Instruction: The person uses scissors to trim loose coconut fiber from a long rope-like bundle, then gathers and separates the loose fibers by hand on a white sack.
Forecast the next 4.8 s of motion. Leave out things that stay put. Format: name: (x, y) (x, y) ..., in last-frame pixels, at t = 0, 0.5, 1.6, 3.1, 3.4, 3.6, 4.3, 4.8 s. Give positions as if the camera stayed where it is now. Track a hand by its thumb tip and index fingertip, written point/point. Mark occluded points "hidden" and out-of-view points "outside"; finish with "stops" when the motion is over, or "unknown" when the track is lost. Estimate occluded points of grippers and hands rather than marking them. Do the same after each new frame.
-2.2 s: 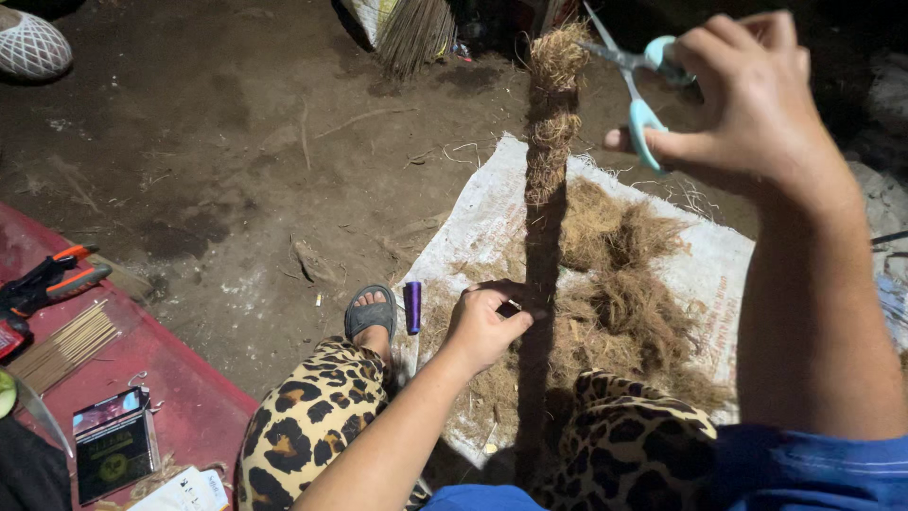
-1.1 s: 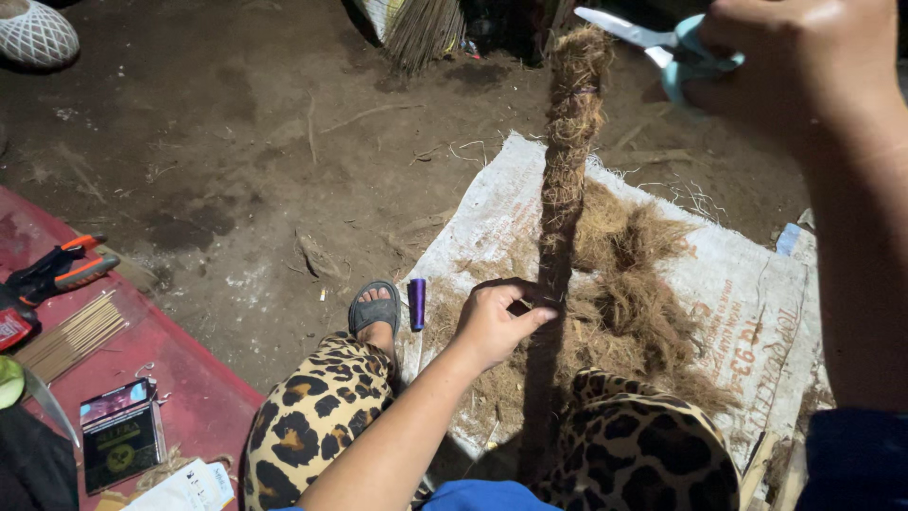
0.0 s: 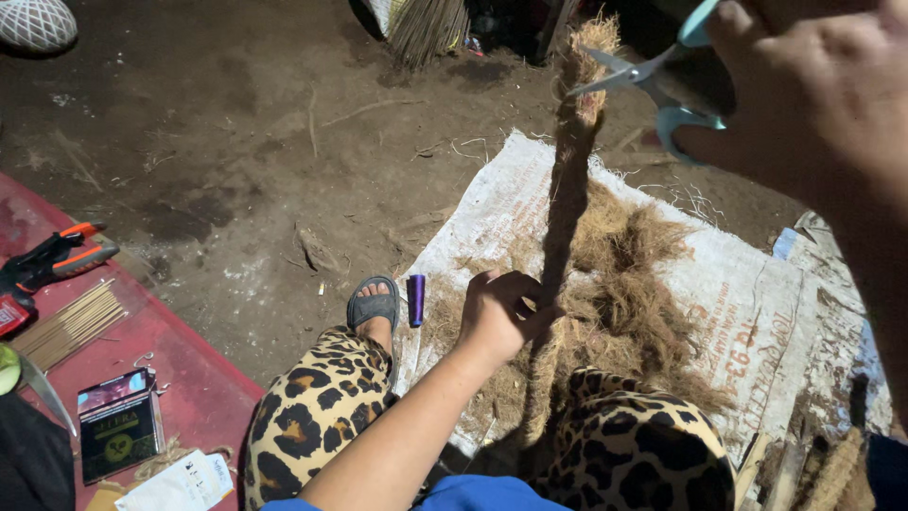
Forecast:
light-blue-handled scissors: (645, 74) (653, 77) (619, 194) (611, 212) (604, 199) (626, 210) (597, 222) (584, 238)
coconut-fiber-wrapped pole: (558, 255) (552, 255) (552, 248) (552, 248) (553, 246) (555, 245) (550, 247) (537, 249)
left hand: (563, 312)/(546, 309) (564, 303)/(535, 291) (554, 308)/(537, 298) (555, 303)/(529, 287) (553, 302)/(527, 290) (554, 305)/(529, 297) (549, 308)/(521, 293) (550, 303)/(513, 300)
right hand: (682, 139)/(742, 44) (684, 122)/(716, 47) (664, 198)/(677, 152) (620, 236)/(662, 214) (631, 230)/(654, 216) (626, 230)/(663, 232) (619, 242)/(642, 238) (605, 249)/(632, 246)

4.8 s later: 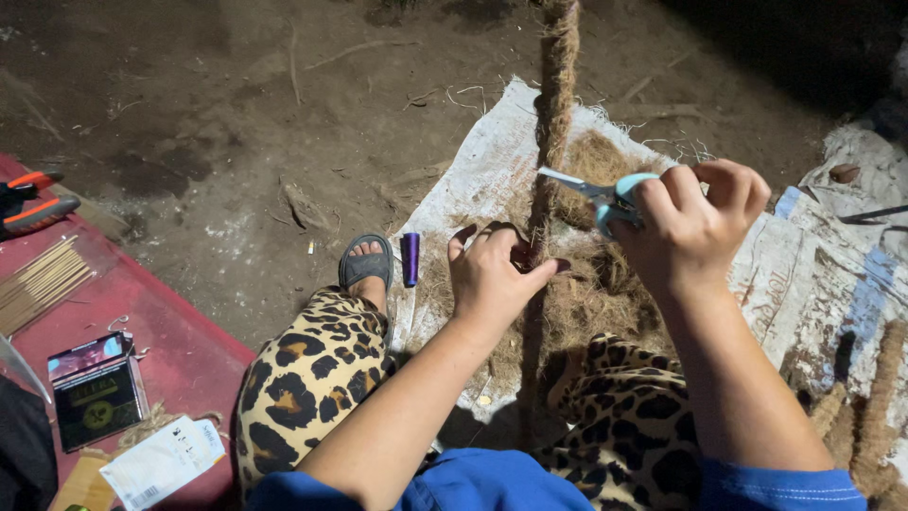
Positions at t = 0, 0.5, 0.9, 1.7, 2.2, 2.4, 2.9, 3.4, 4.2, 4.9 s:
light-blue-handled scissors: (599, 194) (590, 187) (602, 184) (604, 157) (587, 168) (579, 173) (624, 178) (594, 178) (602, 158) (604, 146)
left hand: (556, 265)/(517, 261) (566, 267)/(514, 255) (564, 262)/(512, 253) (567, 270)/(513, 258) (546, 265)/(513, 258) (556, 264)/(511, 263) (548, 249)/(527, 249) (551, 254)/(534, 253) (550, 255)/(537, 255) (549, 258)/(545, 253)
right hand: (620, 206)/(652, 203) (609, 202)/(640, 176) (611, 194)/(651, 187) (604, 164)/(650, 166) (618, 173)/(644, 162) (620, 196)/(636, 183) (605, 197)/(666, 160) (607, 179)/(640, 168) (599, 171)/(645, 158) (599, 168)/(636, 153)

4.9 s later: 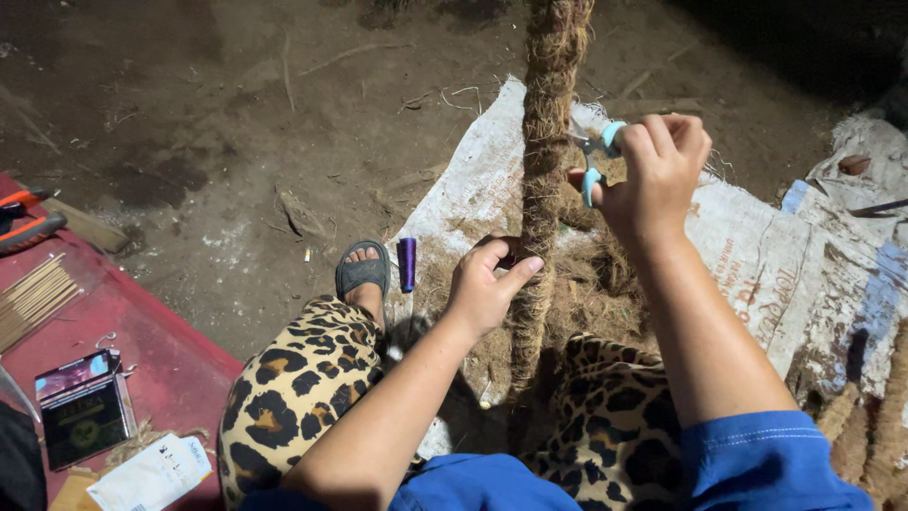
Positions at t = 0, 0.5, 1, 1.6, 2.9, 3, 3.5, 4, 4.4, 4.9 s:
light-blue-handled scissors: (592, 148) (595, 159) (599, 183) (567, 209) (577, 219) (582, 226) (571, 221) (574, 215) (561, 202) (558, 202)
coconut-fiber-wrapped pole: (542, 199) (537, 200) (530, 204) (526, 205) (523, 205) stops
left hand: (538, 263)/(534, 258) (530, 262)/(532, 260) (528, 259)/(529, 257) (525, 255)/(527, 249) (526, 253)/(522, 249) (527, 253)/(523, 251) (525, 251)/(513, 253) stops
right hand: (588, 170)/(624, 154) (560, 187)/(621, 155) (563, 213)/(613, 173) (554, 206)/(598, 201) (602, 208)/(617, 205) (599, 215)/(619, 206) (587, 217)/(611, 208) (592, 210)/(614, 203) (580, 194)/(605, 193) (579, 206)/(605, 197)

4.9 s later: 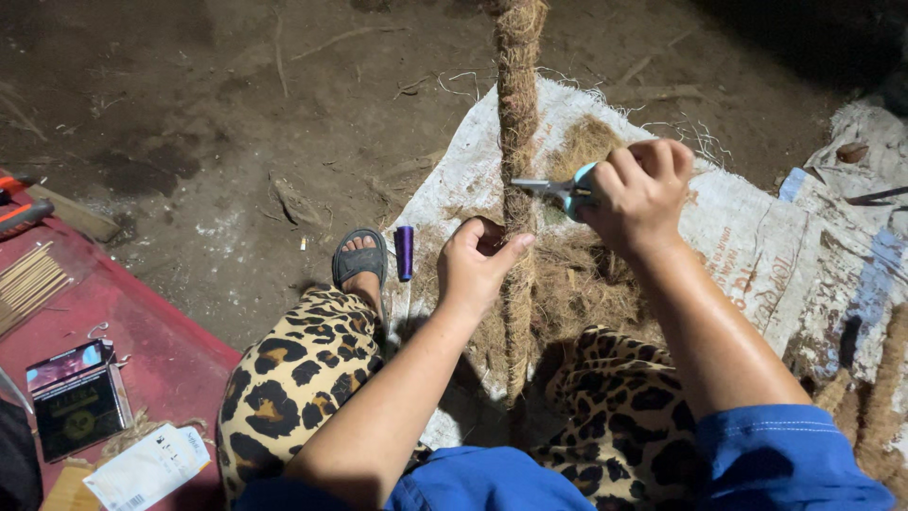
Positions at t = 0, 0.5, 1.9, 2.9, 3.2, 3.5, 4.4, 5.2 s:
light-blue-handled scissors: (559, 189) (556, 177) (556, 135) (575, 120) (594, 112) (586, 97) (572, 71) (578, 9)
left hand: (530, 239)/(508, 245) (537, 246)/(501, 257) (545, 255)/(494, 248) (557, 266)/(501, 250) stops
right hand: (581, 192)/(608, 184) (561, 179)/(598, 158) (550, 149)/(602, 131) (555, 134)/(616, 128) (563, 125)/(625, 113) (564, 116)/(621, 109) (580, 106)/(604, 89) (629, 33)/(648, 11)

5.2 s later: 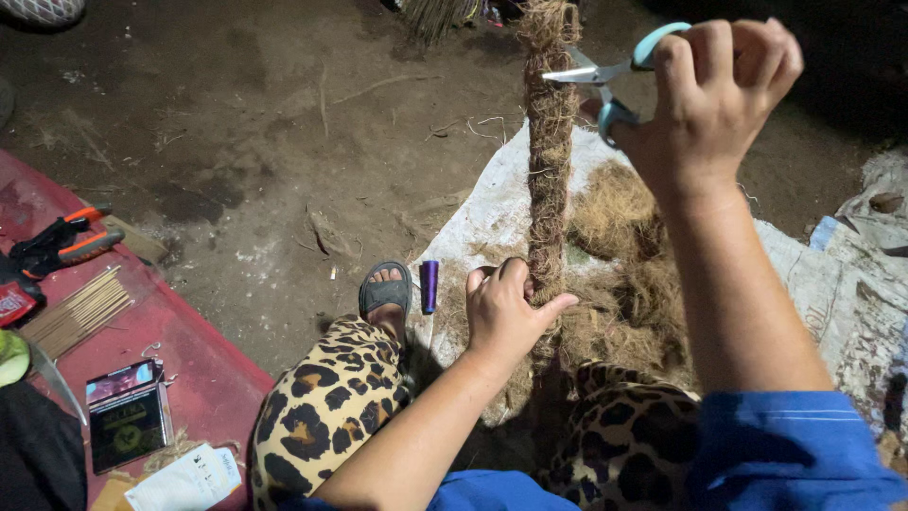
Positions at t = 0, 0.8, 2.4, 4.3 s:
light-blue-handled scissors: (604, 77) (614, 41) (715, 0) hidden
left hand: (576, 305)/(527, 291) (564, 302)/(529, 286) (566, 286)/(530, 306) (511, 262)/(541, 254)
right hand: (651, 98)/(668, 81) (698, 58)/(701, 37) (653, 42)/(680, 6) unknown

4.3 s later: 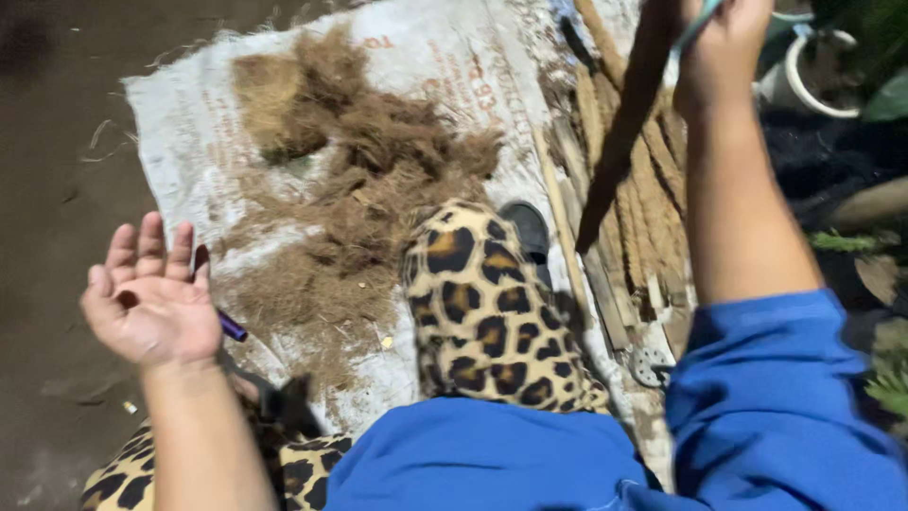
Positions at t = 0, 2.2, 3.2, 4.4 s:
light-blue-handled scissors: hidden hidden (565, 275) (303, 220)
bare wooden stick: (560, 224) (560, 224) (557, 217) (113, 298)
left hand: (89, 272)/(127, 232) (159, 279)/(178, 251) (133, 287)/(163, 270) (110, 319)/(113, 313)

